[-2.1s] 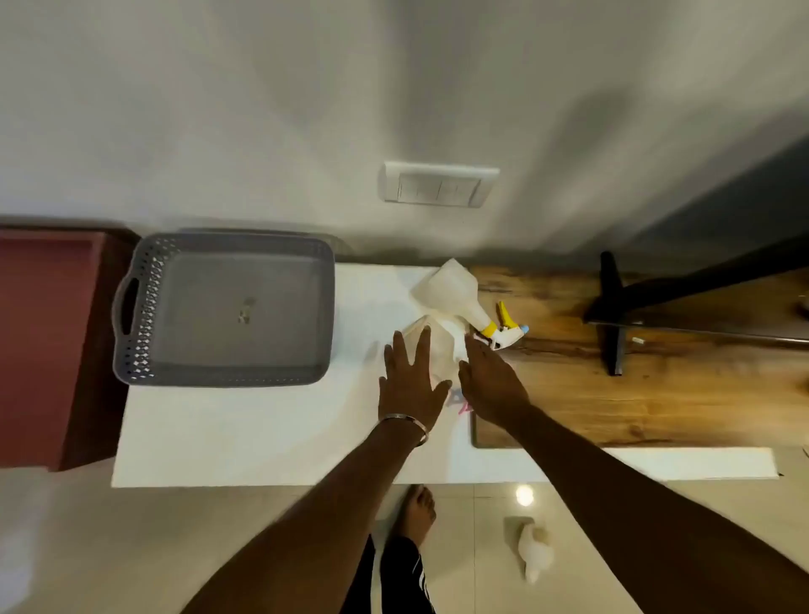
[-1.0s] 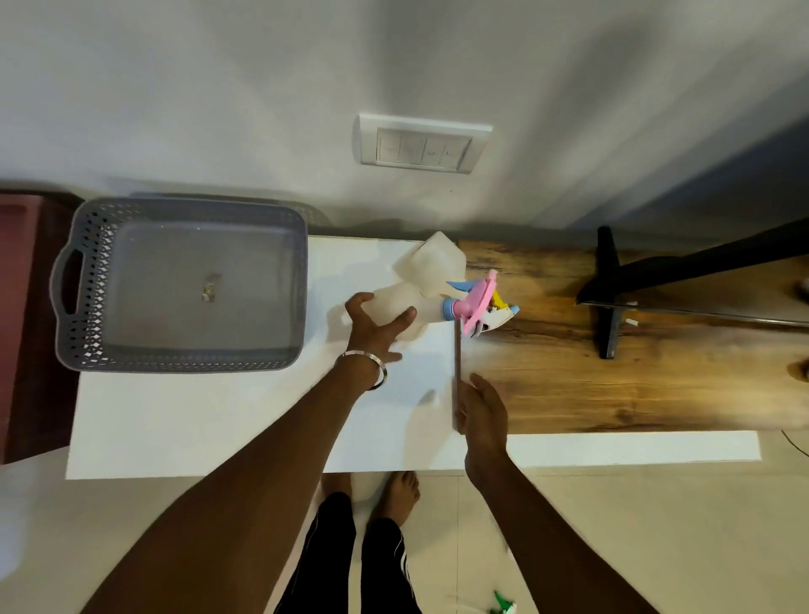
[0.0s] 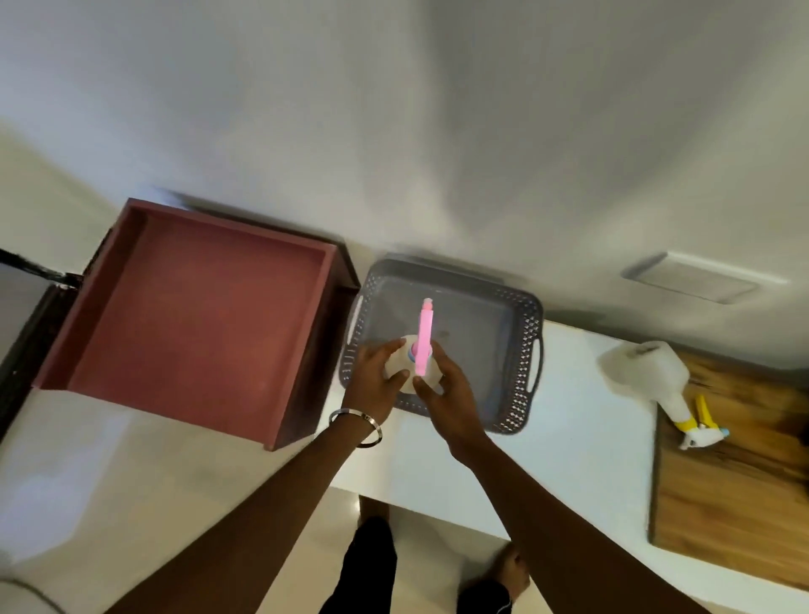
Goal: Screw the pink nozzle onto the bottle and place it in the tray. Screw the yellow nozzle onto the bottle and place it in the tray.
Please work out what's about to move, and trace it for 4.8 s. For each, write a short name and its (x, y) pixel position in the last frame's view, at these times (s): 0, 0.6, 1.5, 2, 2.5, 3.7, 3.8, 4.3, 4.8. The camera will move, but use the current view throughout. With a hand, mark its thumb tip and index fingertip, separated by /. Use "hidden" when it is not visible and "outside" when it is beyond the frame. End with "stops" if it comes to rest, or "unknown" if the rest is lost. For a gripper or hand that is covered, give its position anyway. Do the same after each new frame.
spray bottle with pink head and blue collar: (415, 358) (375, 362) stops
spray bottle with yellow trigger and blue tip: (664, 382) (664, 382) (664, 382) (667, 384) (642, 381) (442, 293) (421, 293) (400, 296) (397, 299)
left hand: (409, 372)/(402, 345) (372, 357)/(369, 351) (529, 471)/(518, 446) (685, 396)/(662, 353) (666, 381)/(646, 337) (431, 267)/(407, 251) (405, 269)/(390, 255) (381, 289)/(382, 280) (380, 284)/(379, 277)
right hand: (415, 376)/(425, 347) (367, 383)/(385, 351) (635, 436)/(651, 411) (737, 452)/(732, 447) (714, 435)/(706, 428) (492, 310)/(495, 300) (458, 298)/(463, 293) (386, 276)/(388, 275) (382, 280)/(382, 280)

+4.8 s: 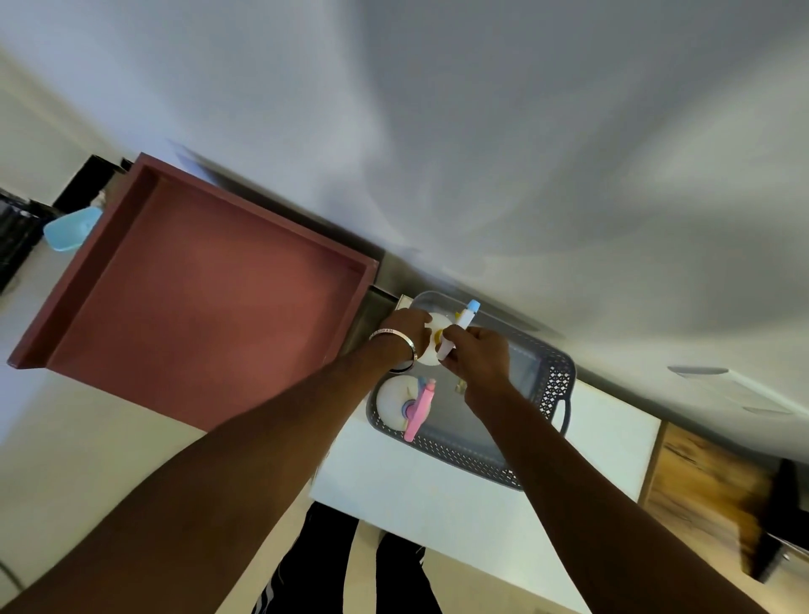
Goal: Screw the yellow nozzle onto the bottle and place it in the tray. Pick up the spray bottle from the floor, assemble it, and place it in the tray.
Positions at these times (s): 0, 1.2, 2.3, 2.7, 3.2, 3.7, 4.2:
spray bottle with yellow trigger and blue tip: (437, 337) (423, 376) hidden hidden hidden hidden hidden
left hand: (431, 327)/(426, 314) (350, 439)/(355, 419) outside outside outside outside outside
right hand: (445, 336)/(446, 337) (404, 460)/(422, 418) outside outside outside outside outside

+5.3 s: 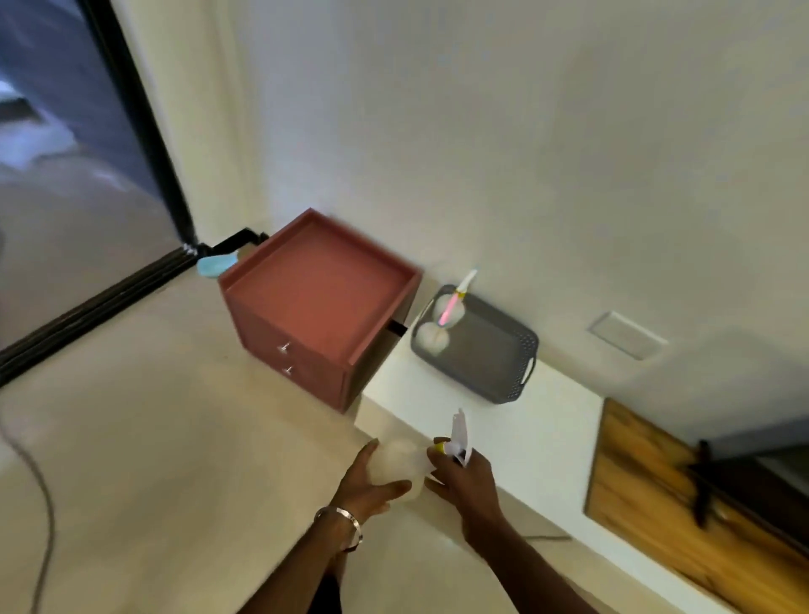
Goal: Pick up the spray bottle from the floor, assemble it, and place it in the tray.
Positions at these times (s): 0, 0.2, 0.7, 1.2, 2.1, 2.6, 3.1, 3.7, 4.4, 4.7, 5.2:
spray bottle with white head and yellow collar: (411, 457) (459, 411) (487, 354) (473, 354) (463, 353) stops
left hand: (411, 485)/(382, 441) (464, 416)/(436, 382) (487, 346)/(467, 330) (481, 347)/(464, 329) (470, 357)/(458, 341) (435, 400)/(414, 373) (271, 572)/(242, 545) outside outside outside outside
right hand: (431, 451)/(432, 449) (487, 391)/(487, 389) (505, 323)/(508, 326) (482, 326)/(484, 330) (465, 333)/(469, 337) (449, 377)/(465, 375) (297, 537)/(322, 509) outside outside outside outside

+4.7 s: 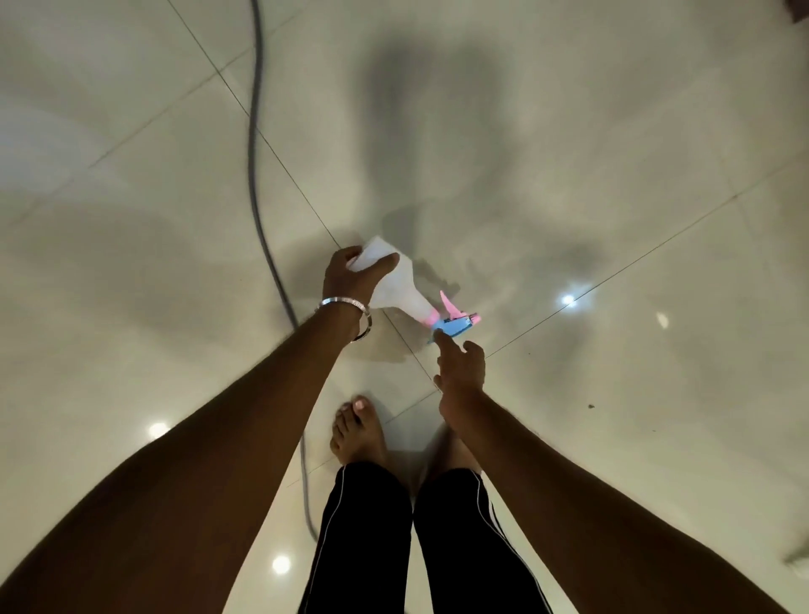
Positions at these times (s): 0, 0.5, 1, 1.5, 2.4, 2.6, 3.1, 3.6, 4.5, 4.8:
spray bottle with blue head and pink trigger: (394, 281) (525, 266) hidden hidden hidden hidden hidden hidden hidden hidden
left hand: (397, 257)/(368, 250) (462, 170)/(428, 221) unknown
right hand: (432, 330)/(451, 342) (713, 294)/(709, 289) unknown

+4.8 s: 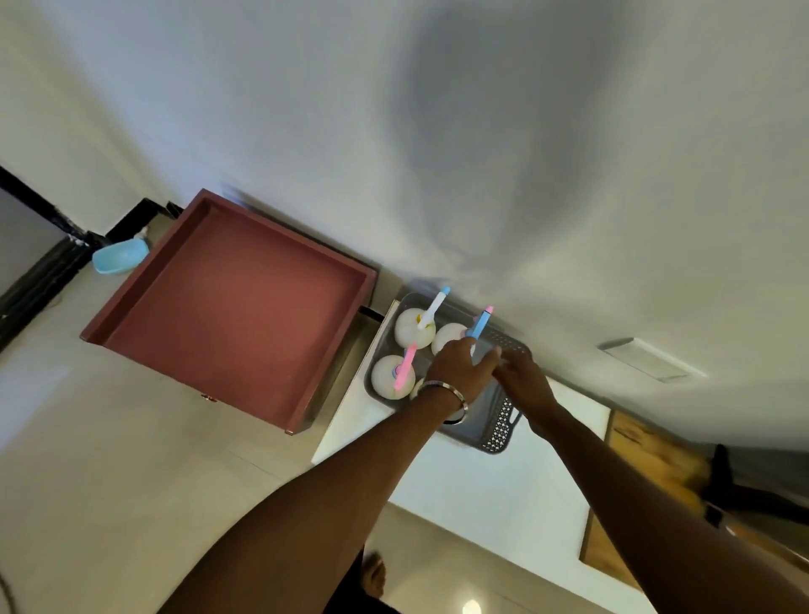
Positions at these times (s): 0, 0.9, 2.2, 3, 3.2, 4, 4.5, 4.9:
left hand: (497, 348)/(478, 348) outside outside outside outside outside outside outside
right hand: (488, 361)/(491, 366) outside outside outside outside outside outside outside

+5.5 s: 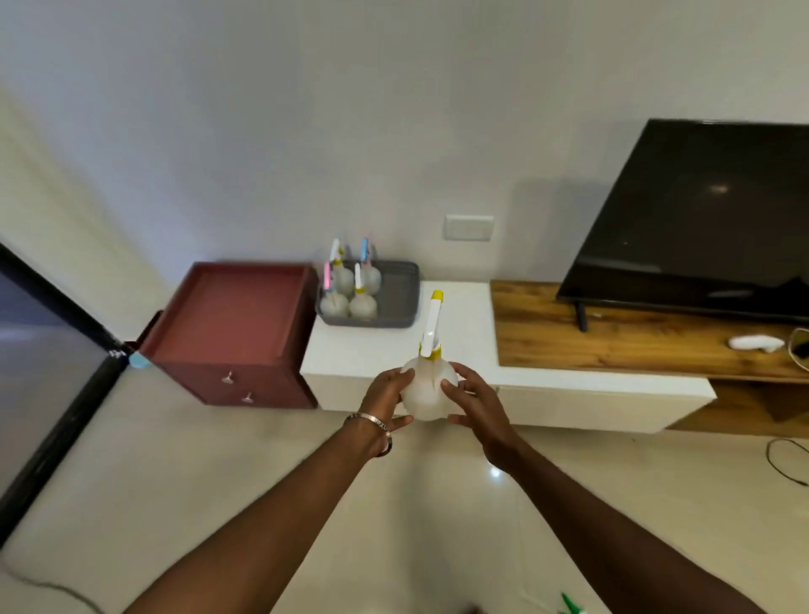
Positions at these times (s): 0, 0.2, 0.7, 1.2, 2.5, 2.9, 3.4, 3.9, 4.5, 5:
spray bottle with white head and yellow tip: (430, 379) (408, 331) (390, 263) (394, 279) (390, 299) stops
left hand: (413, 369)/(414, 371) (391, 320)/(393, 325) (378, 255)/(375, 258) (385, 275)/(379, 273) (390, 299)/(386, 299) (392, 297)/(387, 299) (389, 299)/(380, 298) (387, 299)/(373, 295) (420, 379)/(404, 361) (450, 544)/(434, 506)
right hand: (440, 382)/(441, 365) (418, 326)/(419, 315) (396, 250)/(394, 245) (398, 265)/(399, 268) (388, 288)/(384, 286) (388, 288)/(383, 283) (398, 285)/(397, 291) (401, 292)/(413, 290) (453, 375)/(469, 368) (490, 561)/(510, 551)

